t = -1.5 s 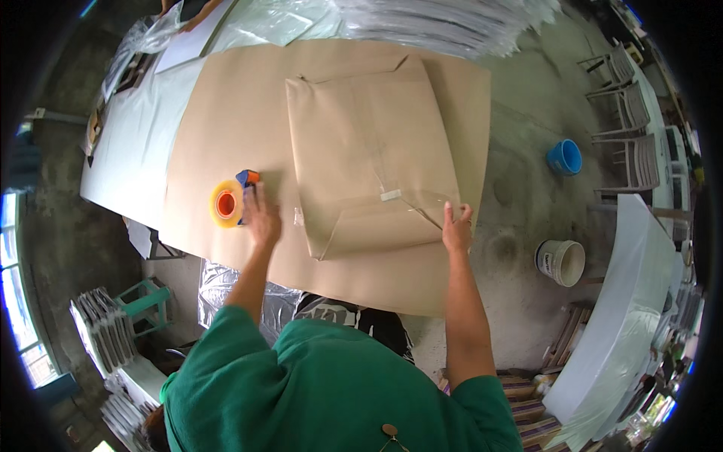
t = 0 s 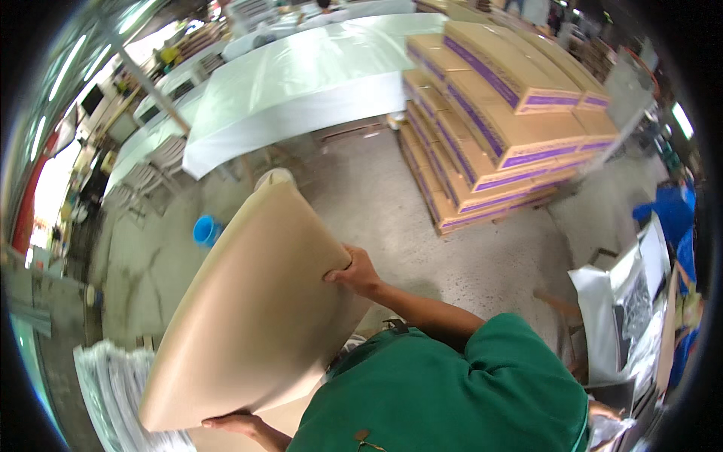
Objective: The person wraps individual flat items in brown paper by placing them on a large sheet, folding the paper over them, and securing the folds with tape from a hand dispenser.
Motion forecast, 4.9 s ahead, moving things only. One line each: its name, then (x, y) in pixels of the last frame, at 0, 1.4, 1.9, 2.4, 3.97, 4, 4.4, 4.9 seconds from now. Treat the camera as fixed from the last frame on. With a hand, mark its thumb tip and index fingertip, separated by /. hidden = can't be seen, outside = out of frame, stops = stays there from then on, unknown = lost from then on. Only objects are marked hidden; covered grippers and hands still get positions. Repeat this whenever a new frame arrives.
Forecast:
brown paper-wrapped flat package: (258, 311) (347, 62) (345, 70) hidden hidden hidden hidden hidden
left hand: (199, 423)/(198, 400) (312, 55)/(317, 65) (335, 91)/(325, 88) (360, 189)/(356, 201) (467, 427)/(480, 411) (464, 427)/(480, 411) (471, 431)/(477, 413) outside/(442, 440)
right hand: (319, 280)/(319, 258) (374, 46)/(382, 54) (374, 60)/(380, 58) (307, 139)/(298, 141) (389, 442)/(370, 433) (388, 441)/(369, 432) outside/(392, 445) outside

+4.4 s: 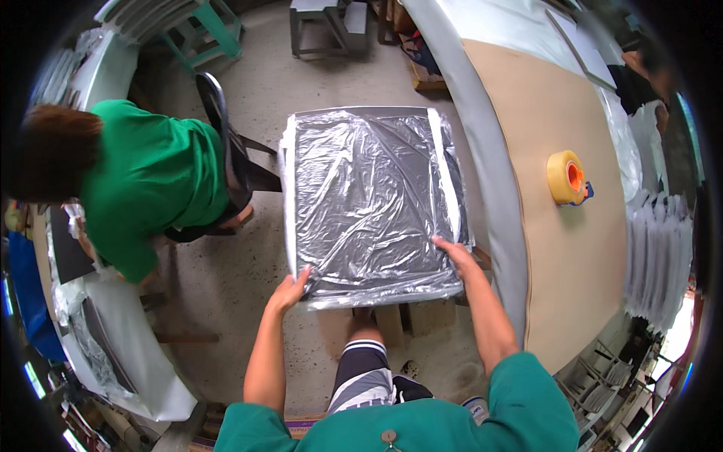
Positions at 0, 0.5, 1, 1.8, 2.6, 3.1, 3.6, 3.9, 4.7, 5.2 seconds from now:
plastic-wrapped bundle of black boards: (373, 203) (448, 193) (685, 273) (661, 336) (594, 253) (569, 259) (597, 257) stops
left hand: (310, 270)/(297, 280) (329, 231)/(350, 239) (565, 189)/(545, 193) (617, 229)/(612, 219) (594, 195)/(570, 191) (542, 272)/(545, 251) (321, 356)/(308, 343) (290, 362)/(282, 357) (212, 192)/(212, 190) (293, 35)/(301, 48)
right hand: (432, 242)/(433, 246) (454, 312)/(485, 298) (619, 388)/(622, 380) (623, 406)/(622, 384) (591, 293)/(570, 306) (585, 293)/(581, 311) (518, 264)/(546, 247) (500, 257)/(528, 236) (483, 115)/(512, 92) (435, 20)/outside

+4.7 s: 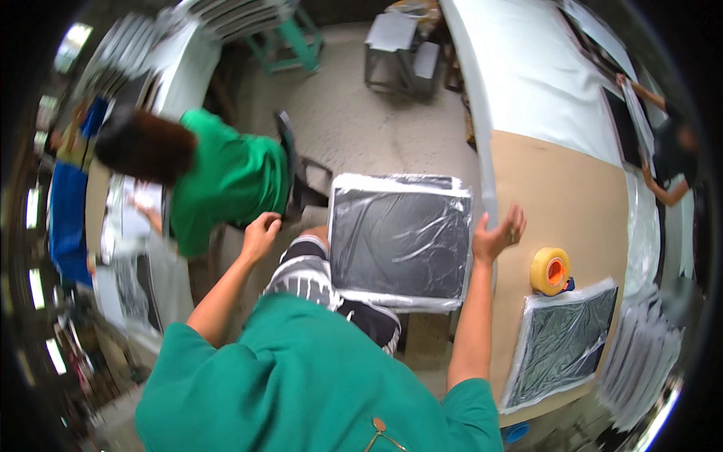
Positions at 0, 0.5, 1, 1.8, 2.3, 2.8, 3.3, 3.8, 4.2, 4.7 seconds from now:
gray plastic step stool: (401, 53) (401, 53) (394, 47) (395, 46) (388, 58) outside (645, 92) outside outside outside
left hand: (279, 224)/(279, 221) (368, 79)/(373, 91) (376, 49)/(377, 65) (368, 56)/(376, 67) (364, 41)/(374, 50) outside unknown
right hand: (487, 216)/(515, 205) (489, 99)/(501, 77) (485, 89)/(500, 70) (485, 88)/(501, 71) (488, 93)/(497, 72) (474, 90)/(490, 77) unknown

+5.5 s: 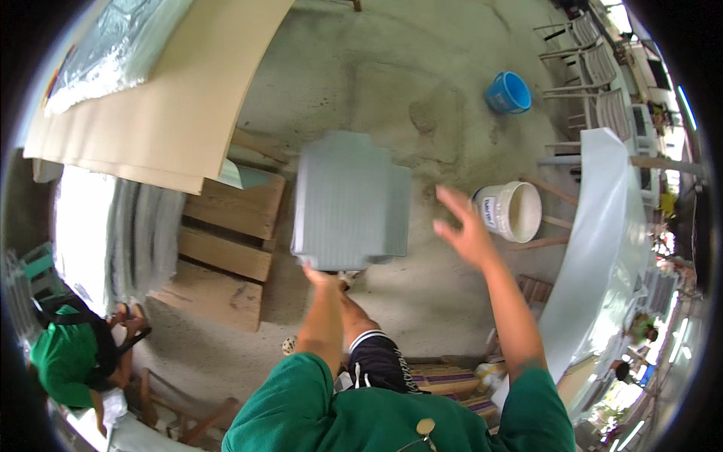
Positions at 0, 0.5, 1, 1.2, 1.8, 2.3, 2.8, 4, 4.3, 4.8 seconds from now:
brown paper-wrapped flat package: (576, 379) (576, 379) (576, 379) (576, 379) (568, 382) (554, 342) (354, 212) (326, 231) stops
gray plastic step stool: (348, 203) (364, 223) (364, 223) (364, 223) (364, 223) (364, 223) hidden hidden hidden hidden
left hand: (307, 263)/(321, 251) (294, 266)/(309, 268) (381, 298)/(375, 301) (532, 329)/(525, 320) (568, 359)/(557, 351) (505, 341)/(488, 337) (276, 268)/(270, 277) (336, 436)/(336, 434) (330, 427)/(329, 425) (157, 384)/(154, 377)
right hand: (444, 232)/(449, 199) (451, 422)/(456, 418) (521, 417)/(519, 417) (529, 422)/(522, 427) (531, 419)/(523, 410) (562, 370)/(555, 363) (429, 222)/(423, 222) (395, 238)/(401, 233) (421, 297)/(421, 291) (348, 312)/(351, 299)

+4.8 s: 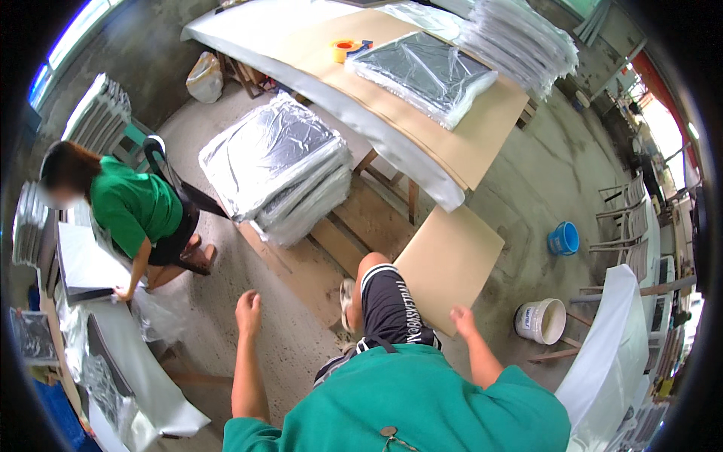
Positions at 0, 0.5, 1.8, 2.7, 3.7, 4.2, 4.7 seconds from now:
tape dispenser with yellow roll: (349, 51) (349, 51) (243, 83) (245, 57) (283, 54) hidden hidden
large brown paper sheet: (424, 124) (424, 124) (348, 71) (339, 72) (349, 55) (359, 51) (375, 42)
left hand: (254, 301)/(250, 296) (335, 83)/(333, 72) (246, 96)/(240, 106) (253, 63)/(238, 75) (296, 64)/(282, 64) (272, 23)/(281, 32) (319, 22)/(315, 27)
right hand: (445, 313)/(447, 308) (463, 186)/(475, 193) (413, 127)/(406, 122) (406, 129)/(396, 133) (386, 92)/(386, 86) (494, 168)/(483, 162) (505, 131)/(499, 148)

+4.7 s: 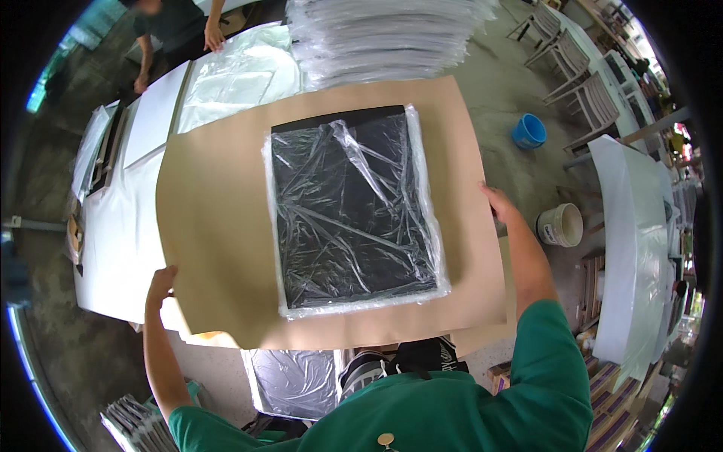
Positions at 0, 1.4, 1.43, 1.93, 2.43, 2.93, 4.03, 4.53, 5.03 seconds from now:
tape dispenser with yellow roll: hidden (203, 315) (203, 315) (203, 315) (203, 315) (203, 315) (232, 214) (300, 232) (332, 370)
large brown paper sheet: (249, 220) (330, 223) (323, 226) (333, 212) (336, 224) (327, 225) (336, 227) (340, 229) (335, 227)
left hand: (180, 275)/(183, 277) (297, 240)/(293, 233) (268, 234)/(260, 226) (296, 222)/(288, 203) (297, 245)/(280, 232) (252, 176)/(248, 171) (236, 203)/(225, 195) (311, 207)/(296, 216) (357, 363)/(341, 370)
right hand: (477, 189)/(476, 200) (400, 180)/(397, 182) (395, 181)/(392, 184) (304, 236)/(302, 213) (321, 229)/(324, 210) (321, 234)/(331, 233) (333, 240)/(315, 190) (329, 242)/(310, 190) (326, 248)/(297, 206)

